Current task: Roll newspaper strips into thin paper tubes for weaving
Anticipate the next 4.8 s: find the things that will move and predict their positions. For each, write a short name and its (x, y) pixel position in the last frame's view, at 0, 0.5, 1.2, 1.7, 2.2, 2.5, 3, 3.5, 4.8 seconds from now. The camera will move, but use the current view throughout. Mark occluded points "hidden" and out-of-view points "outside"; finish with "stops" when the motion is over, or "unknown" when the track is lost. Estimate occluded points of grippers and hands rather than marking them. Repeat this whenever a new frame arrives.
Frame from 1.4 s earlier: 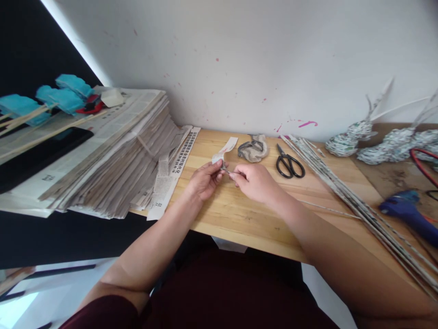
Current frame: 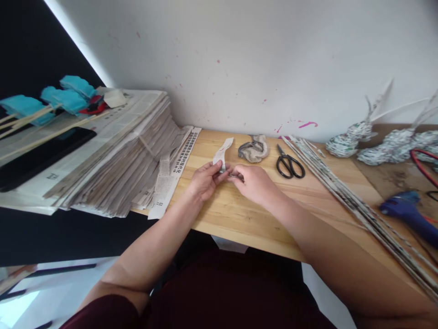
thin rolled paper tube: (231, 176) (231, 176) (324, 220) (319, 215) (364, 245) (310, 211) (321, 217) (365, 247) (331, 226)

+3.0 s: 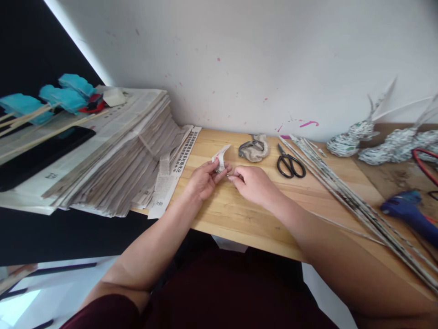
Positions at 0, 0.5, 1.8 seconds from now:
newspaper strip: (221, 157) (221, 154) (218, 148)
thin rolled paper tube: (322, 218) (367, 247) (332, 226)

